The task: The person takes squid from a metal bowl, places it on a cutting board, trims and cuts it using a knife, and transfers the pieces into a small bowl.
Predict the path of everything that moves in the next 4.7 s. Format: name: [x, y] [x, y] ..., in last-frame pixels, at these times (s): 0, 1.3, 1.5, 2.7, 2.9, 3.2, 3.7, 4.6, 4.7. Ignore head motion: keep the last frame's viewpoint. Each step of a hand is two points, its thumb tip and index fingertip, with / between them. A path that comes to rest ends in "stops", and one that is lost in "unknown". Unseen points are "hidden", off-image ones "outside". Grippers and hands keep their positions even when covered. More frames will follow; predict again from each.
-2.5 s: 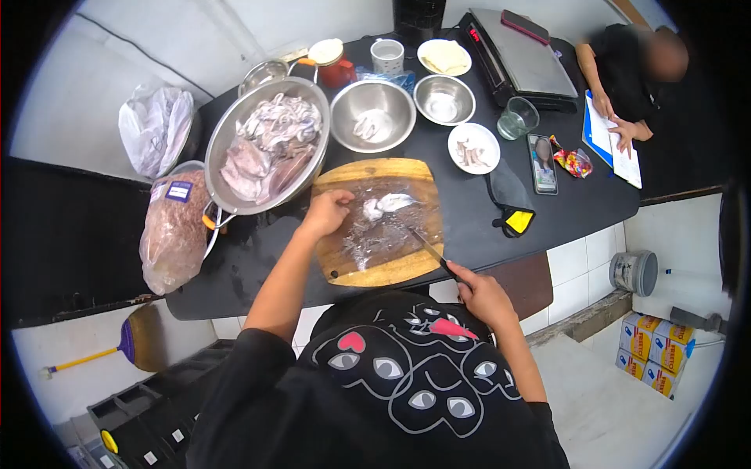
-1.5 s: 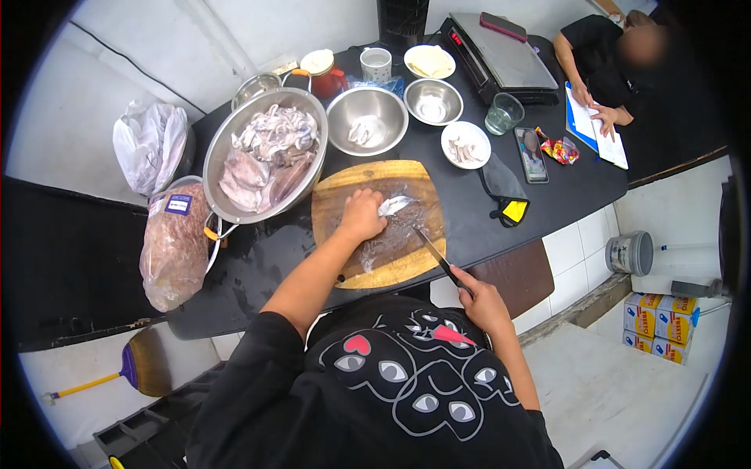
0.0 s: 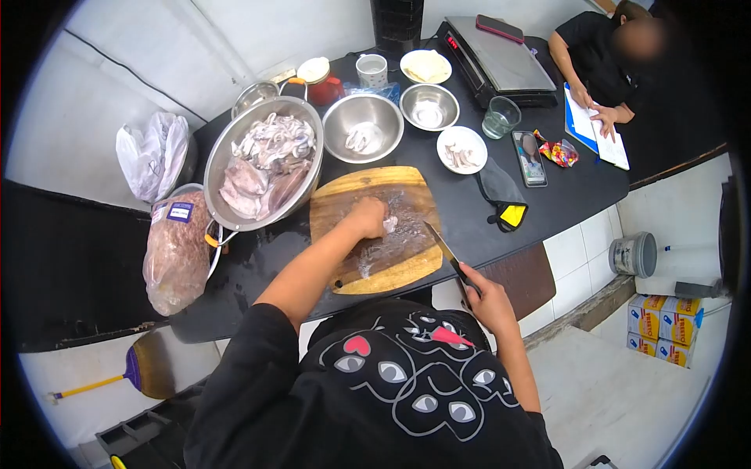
black-handled kitchen knife: [452, 258] [390, 236] [391, 238] [394, 242] [393, 241] [387, 235] stops
left hand: [383, 234]/[382, 215] [368, 222]/[365, 215] stops
right hand: [470, 290]/[464, 265] [409, 264]/[397, 242] [410, 265]/[399, 243] [412, 266]/[399, 246] [411, 265]/[397, 244] [403, 257]/[390, 237] [413, 264]/[399, 244] [403, 255]/[390, 234] [408, 260]/[394, 240]

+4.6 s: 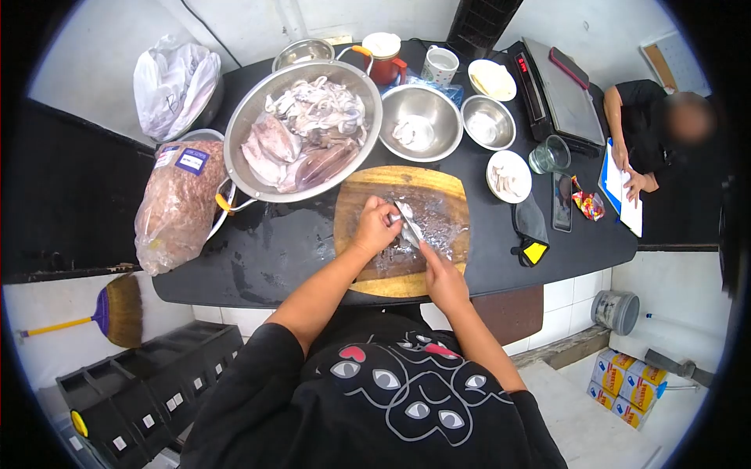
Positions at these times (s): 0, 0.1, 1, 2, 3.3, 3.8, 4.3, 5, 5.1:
black-handled kitchen knife: [419, 240] [421, 245] [425, 248] [439, 264] [482, 281] [507, 295] [509, 283] [512, 283] [515, 285]
small white squid piece: [408, 224] [408, 225] [409, 225] [411, 227] [413, 232] [413, 239] [412, 238] [503, 179] [503, 180]
left hand: [400, 222]/[396, 215] [399, 223]/[396, 215] [399, 223]/[394, 217] [399, 222]/[394, 216] [392, 242]/[403, 229] [396, 241]/[408, 233] [402, 237]/[407, 225] [506, 182]/[506, 177] [512, 176]/[509, 171]
right hand: [429, 267]/[423, 243] [432, 274]/[425, 250] [438, 278]/[431, 252] [457, 295]/[447, 269] [488, 313]/[491, 287] [507, 325]/[515, 301] [513, 316]/[518, 292] stops

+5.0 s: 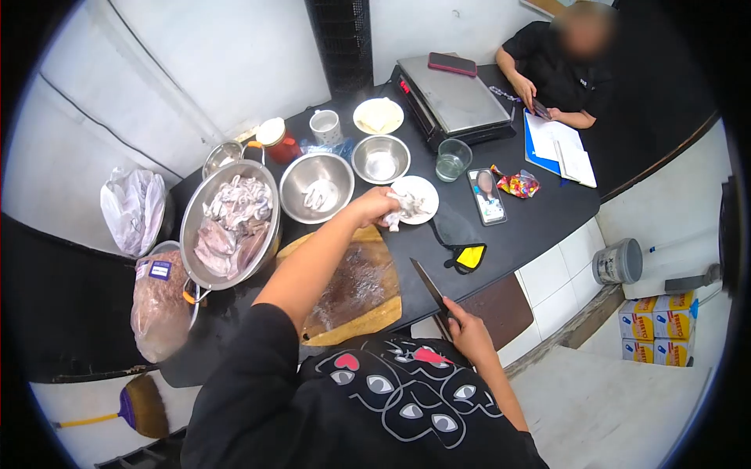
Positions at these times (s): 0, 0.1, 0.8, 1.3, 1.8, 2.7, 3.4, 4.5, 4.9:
black-handled kitchen knife: [438, 297] [442, 298] [404, 298] [363, 301] [369, 312] [372, 308] [388, 308] [384, 318] [401, 309]
squid head with long tentacles: hidden hidden hidden hidden hidden [228, 207] [259, 258] [350, 275] [352, 269]
left hand: [400, 209]/[401, 203] [410, 199]/[408, 195] [279, 229]/[284, 220] [182, 257]/[183, 248] [234, 226]/[228, 218] [227, 211]/[225, 203] [237, 230]/[271, 229] [349, 281]/[347, 266] [341, 284]/[339, 262]
right hand: [451, 321]/[446, 298] [455, 322]/[451, 299] [422, 320]/[413, 298] [387, 324]/[376, 302] [385, 339]/[379, 316] [387, 334]/[383, 311] [401, 333]/[398, 309] [407, 344]/[398, 323] [419, 338]/[413, 317]

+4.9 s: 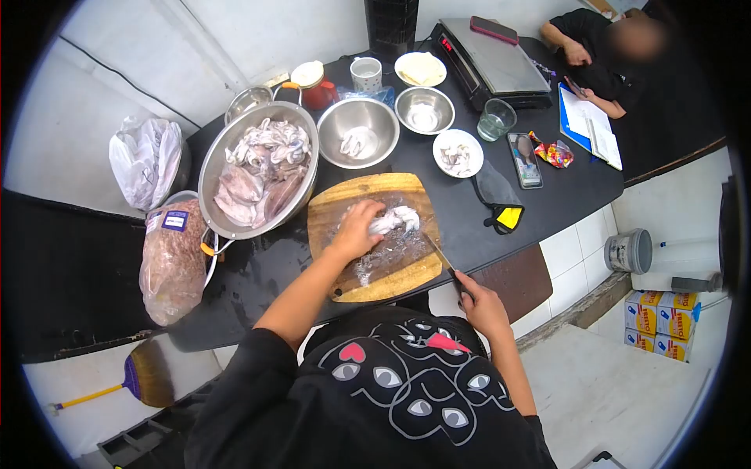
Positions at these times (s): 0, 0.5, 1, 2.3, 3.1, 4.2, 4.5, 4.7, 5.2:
black-handled kitchen knife: [447, 264] [437, 256] [440, 260] [460, 264] [438, 266] [371, 276] [368, 276] [366, 274] [393, 260]
squid head with long tentacles: [395, 219] [395, 218] [371, 232] [340, 208] [384, 209] stops
left hand: [382, 235]/[382, 211] [375, 231]/[377, 212] [342, 252]/[341, 225] [348, 218]/[341, 205] [332, 239]/[328, 231] [340, 255]/[333, 249] [337, 254]/[332, 251] [336, 255]/[333, 252] [330, 241]/[327, 241]
right hand: [465, 296]/[459, 272] [452, 287]/[447, 263] [457, 290]/[452, 266] [475, 294]/[472, 269] [458, 296]/[452, 271] [390, 297]/[377, 277] [390, 300]/[375, 279] [387, 296]/[372, 277] [407, 281]/[399, 256]

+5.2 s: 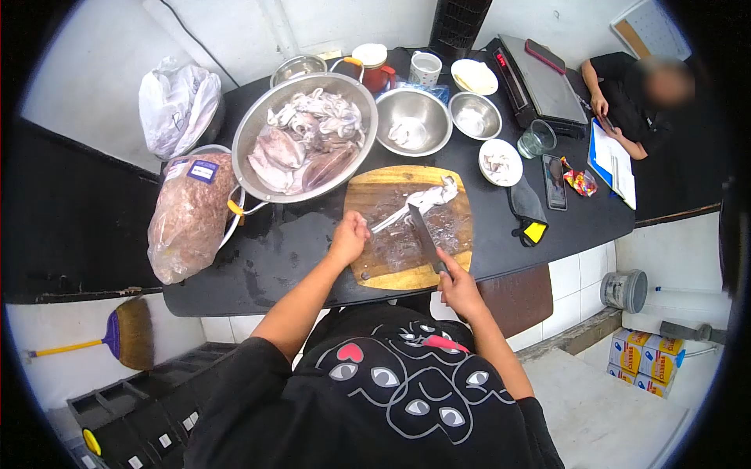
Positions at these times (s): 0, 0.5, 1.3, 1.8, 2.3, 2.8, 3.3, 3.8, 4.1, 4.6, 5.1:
black-handled kitchen knife: [431, 251] [435, 249] [452, 256] [433, 257] [428, 258] [420, 247] [424, 251] [440, 261] [449, 266] stops
squid tentacle tips: hidden hidden hidden hidden hidden hidden hidden [382, 234] [402, 211] [441, 186] [482, 160]
left hand: [366, 223]/[362, 222] [387, 228]/[381, 222] [387, 220]/[386, 216] [376, 235]/[373, 231] [375, 250]/[372, 245] [376, 250]/[373, 245] [379, 248]/[374, 241] [383, 240]/[377, 233] [410, 221]/[408, 216] [454, 197]/[449, 192] [486, 166]/[479, 160]
right hand: [441, 274]/[437, 248] [444, 270]/[442, 244] [464, 279]/[461, 253] [446, 278]/[438, 255] [445, 282]/[435, 261] [433, 268]/[421, 249] [437, 270]/[427, 251] [457, 281]/[445, 262] [463, 283]/[450, 263] stops

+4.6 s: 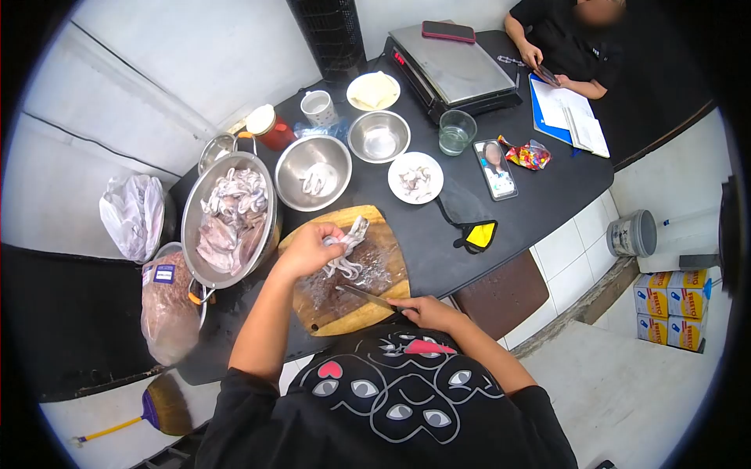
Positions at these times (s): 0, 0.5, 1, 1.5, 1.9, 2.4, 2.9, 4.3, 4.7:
black-handled kitchen knife: [381, 303] [381, 302] [380, 301] [389, 303] [385, 302] [385, 301] [386, 303] [408, 297] [410, 291]
squid tentacle tips: [334, 240] [366, 200] [372, 194] [401, 228] [390, 220] [409, 170] [412, 179] stops
left hand: [343, 250]/[340, 245] [366, 208]/[361, 202] [373, 203]/[368, 196] [401, 235]/[397, 227] [392, 227]/[388, 220] [407, 172]/[400, 167] [396, 158]/[396, 158] [349, 244]/[346, 237] [340, 239]/[337, 226]
right hand: [404, 315]/[387, 299] [404, 316]/[388, 300] [406, 315]/[390, 301] [408, 313]/[393, 299] [407, 314]/[392, 298] [408, 314]/[393, 301] [410, 315]/[394, 301] [436, 327]/[428, 306] [433, 316]/[425, 296]

